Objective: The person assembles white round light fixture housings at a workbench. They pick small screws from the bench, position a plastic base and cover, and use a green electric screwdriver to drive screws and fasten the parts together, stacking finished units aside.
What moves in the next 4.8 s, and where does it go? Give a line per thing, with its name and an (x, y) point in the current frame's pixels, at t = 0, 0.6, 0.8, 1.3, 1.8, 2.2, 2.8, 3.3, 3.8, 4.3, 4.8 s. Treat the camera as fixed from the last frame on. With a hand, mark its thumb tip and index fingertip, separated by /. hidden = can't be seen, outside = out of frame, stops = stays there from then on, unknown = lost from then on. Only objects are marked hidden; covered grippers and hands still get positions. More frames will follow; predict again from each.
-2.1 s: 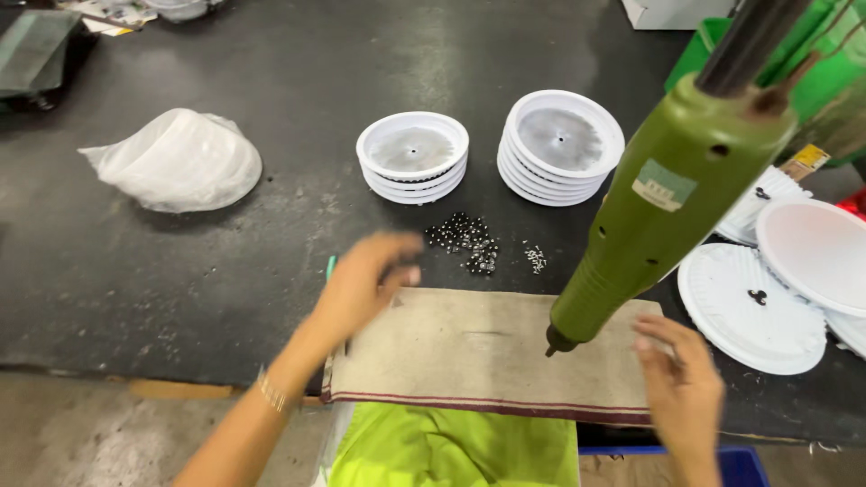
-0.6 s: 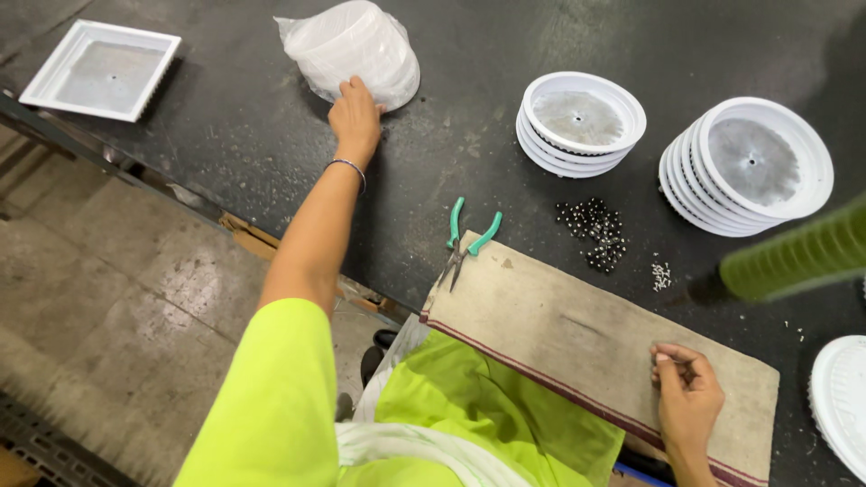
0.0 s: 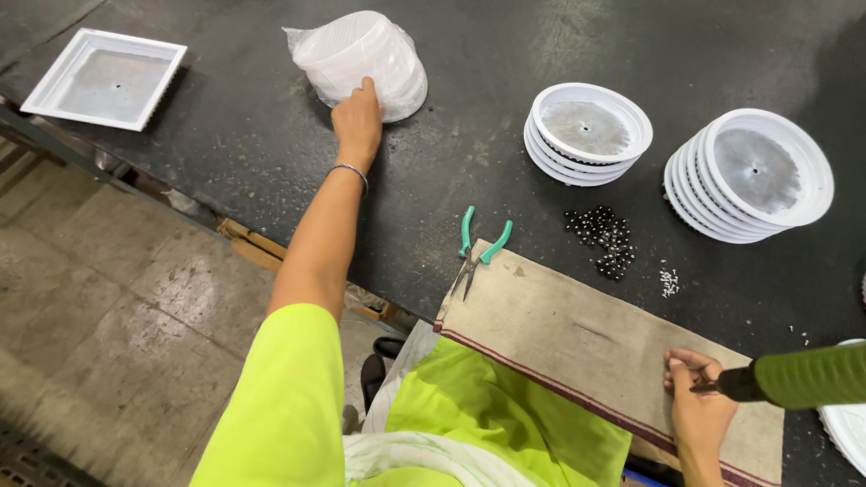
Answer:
plastic bag of white covers: (363, 65) (386, 90) (405, 114) (424, 125) (414, 156) (409, 160) (411, 164) (412, 158) (419, 173) (435, 179) (419, 160)
left hand: (385, 93)/(369, 79) (464, 132)/(459, 126) (455, 107)/(459, 81) (381, 134)/(368, 142) (411, 200)/(401, 215) (416, 209)/(411, 196) (415, 183)/(421, 180) (412, 170)/(412, 169) (349, 101)/(350, 96) (325, 153)/(311, 145) (387, 188)/(356, 165)
right hand: (676, 361)/(676, 355) (677, 360)/(675, 356) (677, 361)/(676, 356) (665, 361)/(664, 354) (469, 248)/(468, 230) (447, 215)/(441, 208) (452, 219)/(448, 212) (427, 188)/(425, 176) (459, 193)/(452, 196) (483, 178)/(499, 163) (452, 191)/(464, 147)

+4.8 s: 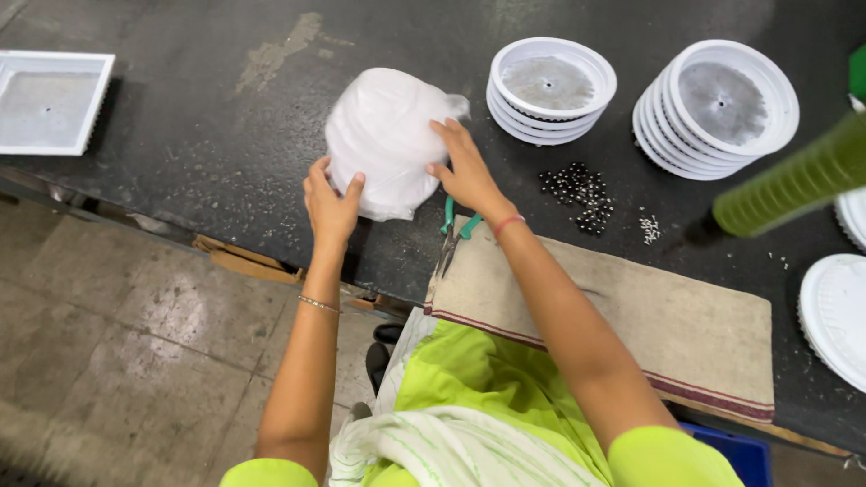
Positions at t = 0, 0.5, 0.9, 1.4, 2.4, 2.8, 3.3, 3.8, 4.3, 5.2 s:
plastic bag of white covers: (388, 142) (394, 143) (405, 184) stops
white round light housing: (552, 78) (552, 78) (540, 71) (510, 276) (577, 307) (575, 298) stops
green electric screwdriver: (792, 183) (792, 183) (792, 183) (792, 183) (792, 183) (792, 183) (806, 198) (753, 208) (729, 215) (748, 220)
small black clamp with screws: hidden hidden hidden hidden hidden hidden hidden (565, 195) (560, 208) (532, 244)
left hand: (361, 176)/(325, 157) (364, 188)/(331, 169) (357, 188)/(326, 171) (431, 258)/(455, 245) (546, 295)/(536, 232) (539, 353)/(533, 263) (541, 309)/(534, 253) (560, 200)/(565, 195) (555, 213)/(554, 203) (525, 246)/(530, 236)
right hand: (427, 169)/(432, 122) (522, 124)/(531, 100) (543, 106)/(542, 94) (583, 295)/(567, 281) (629, 378)/(648, 356) (592, 358)/(639, 302) (787, 238)/(862, 206) (690, 205)/(693, 223) (661, 214)/(664, 229) (664, 210)/(664, 222)

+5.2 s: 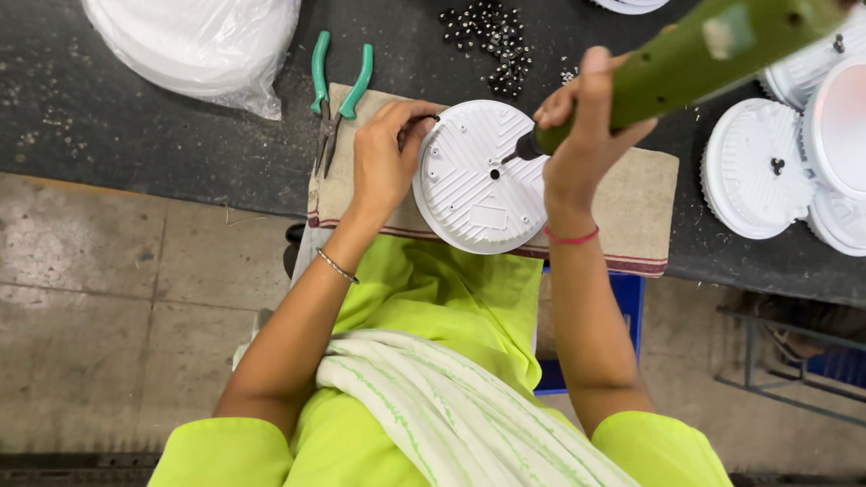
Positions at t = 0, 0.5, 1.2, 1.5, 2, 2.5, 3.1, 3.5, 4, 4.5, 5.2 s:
green electric screwdriver: (677, 65) (664, 65) (663, 49) (741, 78) (807, 203) (785, 197) (777, 179) (766, 130) (703, 98) (690, 90) (711, 98)
small black clamp with screws: (437, 118) (433, 111) (466, 124) (486, 144) (501, 157) stops
left hand: (429, 122)/(433, 107) (424, 113)/(426, 100) (458, 128)/(458, 116) (480, 148)/(479, 137) (492, 161)/(498, 150) (482, 164)/(502, 155) (459, 166)/(501, 155) (458, 185)/(501, 162) (467, 183)/(500, 158) (468, 187)/(497, 158) (459, 176)/(481, 137)
right hand: (594, 56)/(592, 75) (581, 52)/(588, 66) (576, 46)/(569, 78) (645, 57)/(647, 62) (758, 155)/(742, 176) (722, 154)/(709, 175) (703, 141)/(699, 158) (658, 105)/(690, 89) (603, 76)/(606, 87) (594, 79)/(645, 48) (607, 82)/(683, 39)

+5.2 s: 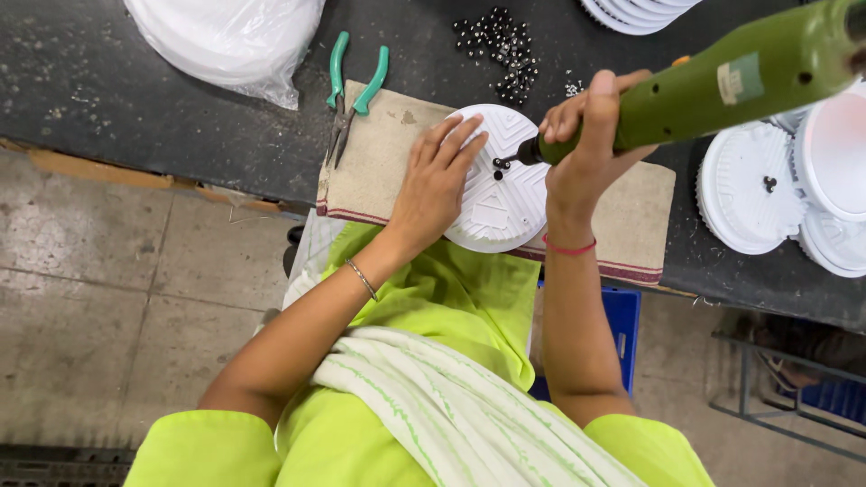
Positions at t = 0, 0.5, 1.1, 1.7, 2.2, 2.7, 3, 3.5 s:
white round light housing: (490, 177) (490, 177) (490, 177) (498, 175) (491, 174) (463, 191) (426, 148) (501, 176)
green electric screwdriver: (697, 92) (687, 84) (642, 37) (655, 89) (807, 34) stops
small black clamp with screws: (502, 162) (502, 162) (502, 162) (506, 160) (502, 162) (481, 177) (475, 161) hidden
left hand: (461, 174)/(485, 138) (467, 163)/(475, 119) (466, 162)/(475, 110) (451, 207)/(440, 181) (447, 257)/(451, 248) (435, 245)/(437, 230) (411, 246)/(410, 220) (378, 236)/(398, 197)
right hand: (605, 86)/(677, 50) (602, 80)/(673, 47) (587, 74)/(590, 90) (597, 67)/(610, 72) (635, 135)/(602, 114) (577, 160)/(555, 160) (570, 163)/(549, 166) (555, 160)/(546, 159)

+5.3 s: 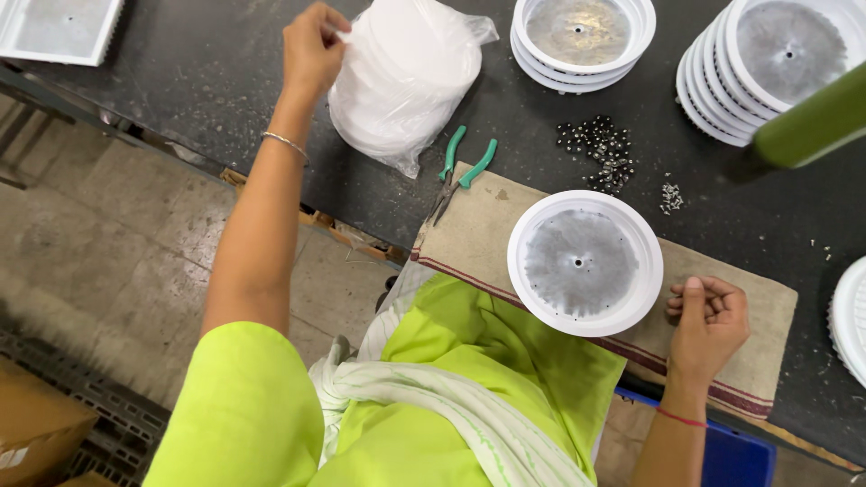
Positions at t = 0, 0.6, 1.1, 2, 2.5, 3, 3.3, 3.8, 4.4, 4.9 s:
white translucent round cover: hidden hidden hidden (443, 56) (443, 56) (442, 58) (443, 59) (406, 30) (341, 67) (510, 243)
right hand: (693, 280)/(700, 281) (691, 280)/(697, 281) (690, 278)/(694, 279) (689, 278)/(693, 279) (688, 279)/(692, 280) (688, 280)/(693, 281) (690, 279)/(698, 279) (689, 278)/(692, 279) (674, 280)/(679, 279) (566, 290)/(576, 270)

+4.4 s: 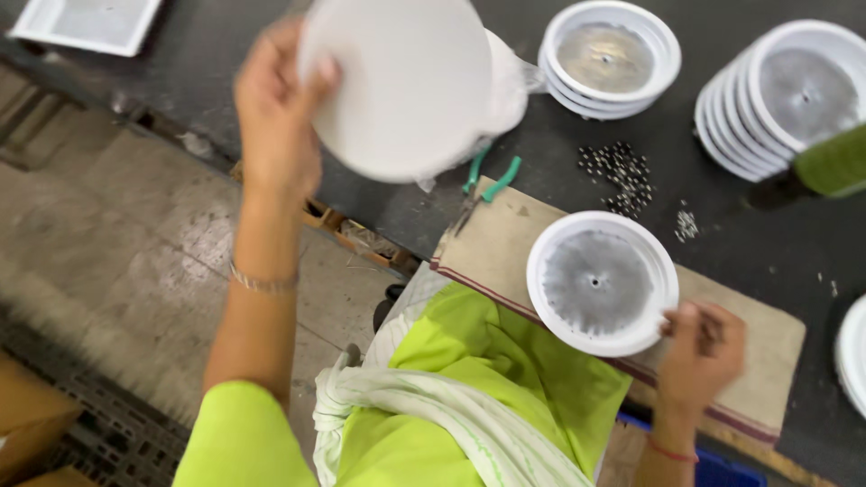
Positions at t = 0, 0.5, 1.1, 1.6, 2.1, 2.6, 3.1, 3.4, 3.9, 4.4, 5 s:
white translucent round cover: (395, 81) (533, 261) (535, 291) (533, 300) (536, 314) (553, 326) (577, 308) (591, 291) stops
left hand: (334, 70)/(320, 44) (474, 247)/(474, 220) (499, 289)/(503, 271) (482, 281)/(478, 261) (497, 296)/(501, 277) (496, 298)/(503, 278) (519, 280)/(526, 257) (535, 274)/(540, 244) (540, 271)/(543, 239) (538, 272)/(544, 239) (533, 287)/(545, 244)
right hand: (687, 307)/(692, 306) (584, 310)/(594, 291) (584, 316)/(593, 293) (576, 340)/(587, 322) (584, 357)/(603, 328) (604, 377)/(610, 361) (628, 350)/(648, 337) (651, 325)/(666, 310) (648, 316)/(664, 301) stops

